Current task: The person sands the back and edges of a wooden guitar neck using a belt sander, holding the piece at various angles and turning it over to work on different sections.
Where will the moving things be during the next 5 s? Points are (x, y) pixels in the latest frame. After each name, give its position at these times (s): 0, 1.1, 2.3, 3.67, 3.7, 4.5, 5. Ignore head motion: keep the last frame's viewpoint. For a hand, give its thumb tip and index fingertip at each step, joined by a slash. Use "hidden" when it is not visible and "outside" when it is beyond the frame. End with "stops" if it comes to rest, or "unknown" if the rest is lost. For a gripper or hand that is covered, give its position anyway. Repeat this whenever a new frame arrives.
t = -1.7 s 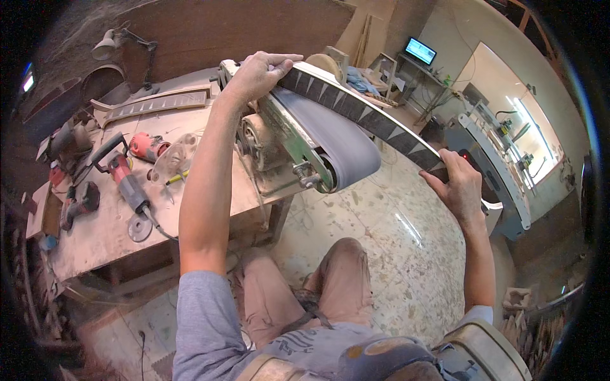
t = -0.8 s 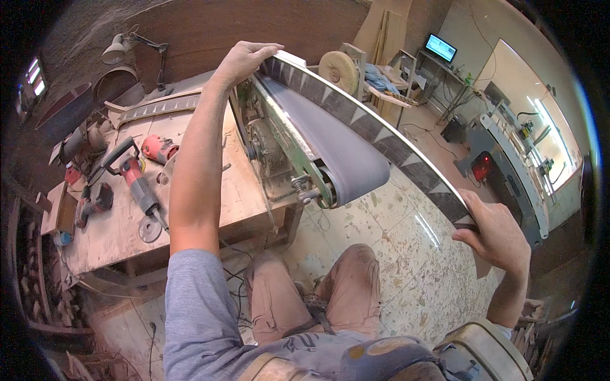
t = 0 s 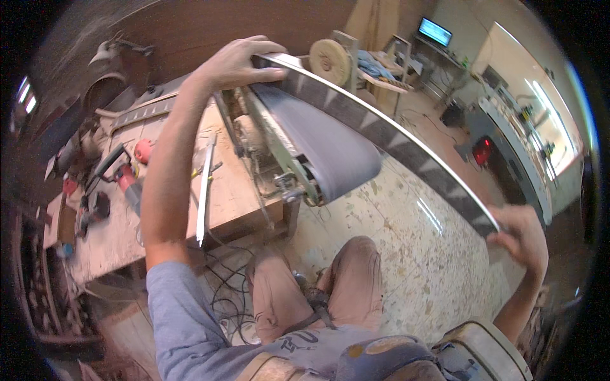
wooden guitar neck with dark inlaid fretboard: (386, 133) (391, 115) (401, 125) (392, 157) (392, 157) (386, 134) (401, 137)
left hand: (280, 70)/(279, 55) (272, 75)/(275, 62) (274, 81)/(278, 66) (270, 80)/(294, 61) (271, 81)/(296, 62) (287, 48)/(284, 47) (308, 68)/(301, 55)
right hand: (491, 239)/(487, 222) (487, 185)/(484, 162) (491, 196)/(487, 175) (484, 277)/(491, 260) (485, 277)/(492, 259) (479, 232)/(485, 217) (496, 238)/(502, 219)

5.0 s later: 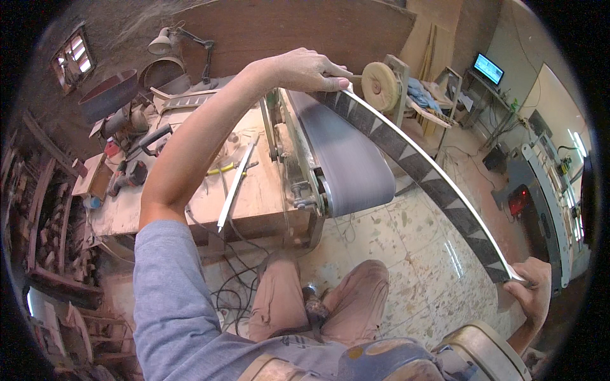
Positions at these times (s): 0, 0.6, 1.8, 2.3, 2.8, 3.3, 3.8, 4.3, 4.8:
wooden guitar neck with dark inlaid fretboard: (424, 170) (382, 145) (432, 169) (363, 146) (345, 150) (238, 119) (252, 93) (259, 87) (258, 116)
left hand: (347, 89)/(345, 75) (288, 74)/(309, 60) (319, 41)/(332, 26) (236, 42)/(234, 25) (224, 43)/(223, 30) (211, 49)/(231, 43) (218, 52)/(224, 43) (218, 54)/(223, 45) (220, 49)/(229, 42)
right hand: (502, 292)/(513, 272) (467, 248)/(479, 236) (498, 290)/(501, 282) (436, 253)/(415, 253) (434, 254)/(398, 259) outside/(248, 266) outside/(267, 316) outside/(278, 312) outside/(282, 256)

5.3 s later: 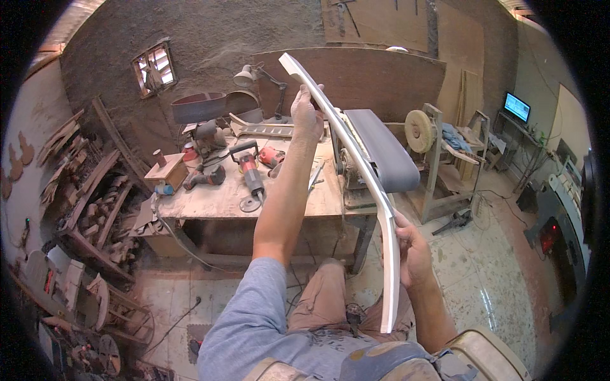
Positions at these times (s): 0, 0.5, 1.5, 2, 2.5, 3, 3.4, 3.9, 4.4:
wooden guitar neck with dark inlaid fretboard: (357, 157) (370, 155) (365, 157) (363, 165) (370, 118) (371, 113) (374, 108) stops
left hand: (300, 86)/(312, 82) (314, 76)/(324, 76) (321, 82)/(344, 76) (324, 82)/(347, 75) (331, 77)/(346, 77) (333, 74)/(347, 77) (335, 76)/(349, 77) (338, 80)/(349, 77) (340, 83)/(351, 79)
right hand: (400, 227)/(384, 207) (410, 241)/(384, 226) (396, 266)/(395, 251) (382, 261)/(385, 236) (423, 162)/(393, 157) (431, 151)/(397, 153) (441, 141)/(405, 152) (452, 132)/(413, 144) (454, 136)/(414, 145)

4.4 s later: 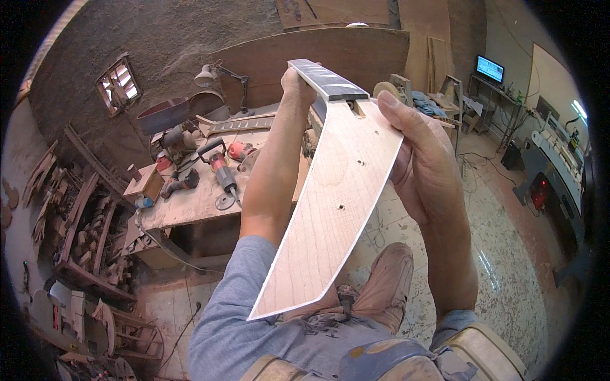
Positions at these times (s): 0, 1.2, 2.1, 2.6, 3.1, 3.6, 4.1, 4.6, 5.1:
wooden guitar neck with dark inlaid fretboard: (330, 82) (393, 153) (372, 137) (393, 144) (363, 124) (361, 125) (390, 146) (357, 120) (364, 124)
left hand: (295, 66)/(306, 60) (320, 71)/(318, 70) (318, 78)/(314, 76) (333, 80)/(327, 85) (323, 79)/(322, 75) (319, 80)/(319, 77) (325, 99)/(336, 90) (286, 92)/(294, 86) (296, 92)/(303, 88)
right hand: (395, 93)/(356, 112) (451, 240)/(454, 205) (414, 184)/(415, 166) (469, 223)/(473, 208) (395, 159)/(405, 160) (392, 156)/(403, 156) (458, 229)/(469, 212) (403, 144)/(413, 144) (421, 158)/(430, 153)

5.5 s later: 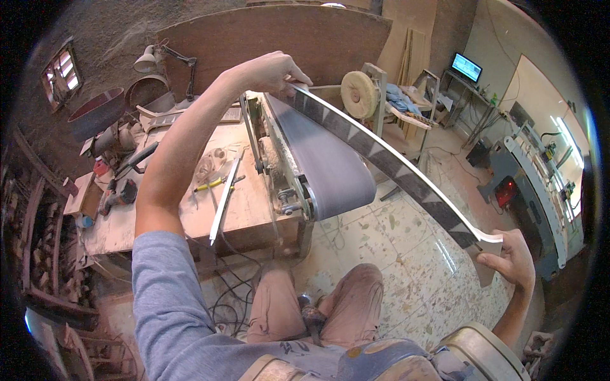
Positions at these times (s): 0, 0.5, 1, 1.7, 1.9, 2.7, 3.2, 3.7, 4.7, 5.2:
wooden guitar neck with dark inlaid fretboard: (391, 164) (344, 135) (342, 136) (371, 149) (358, 143) (405, 167) (398, 155) (417, 169) (337, 167) (344, 189)
left hand: (289, 92)/(310, 83) (248, 81)/(261, 74) (243, 76)/(260, 69) (268, 89)/(286, 78) (257, 86)/(274, 77) (301, 89)/(318, 94) (291, 90)/(310, 88) (315, 93)/(328, 97) (172, 39)/(160, 36) (177, 32)/(166, 33)
right hand: (477, 257)/(488, 249) (425, 205)/(431, 194) (418, 200)/(425, 189) (458, 231)/(470, 222) (442, 218)/(455, 211) (489, 261)/(498, 246) (489, 248)/(492, 232) (500, 266)/(505, 248) (424, 275)/(401, 272) (425, 291)/(400, 285)

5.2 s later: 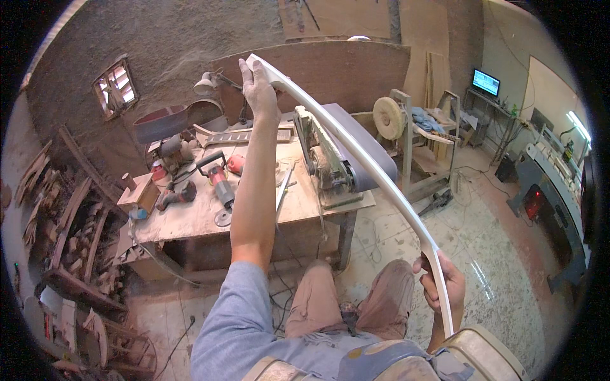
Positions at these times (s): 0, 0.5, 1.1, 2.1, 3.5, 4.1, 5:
wooden guitar neck with dark inlaid fretboard: (372, 164) (301, 138) (286, 125) (291, 121) (301, 112) (340, 130) (411, 173)
left hand: (254, 63)/(240, 62) (266, 99)/(273, 99) (253, 102)/(260, 99) (260, 98)/(267, 95) (266, 90)/(278, 82) (283, 87)/(288, 73) (337, 100)/(332, 96)
right hand: (444, 252)/(424, 250) (363, 194)/(341, 179) (346, 170)/(317, 160) (354, 161)/(323, 151) (367, 152)/(337, 143) (398, 186)/(389, 173) (471, 230)/(480, 216)

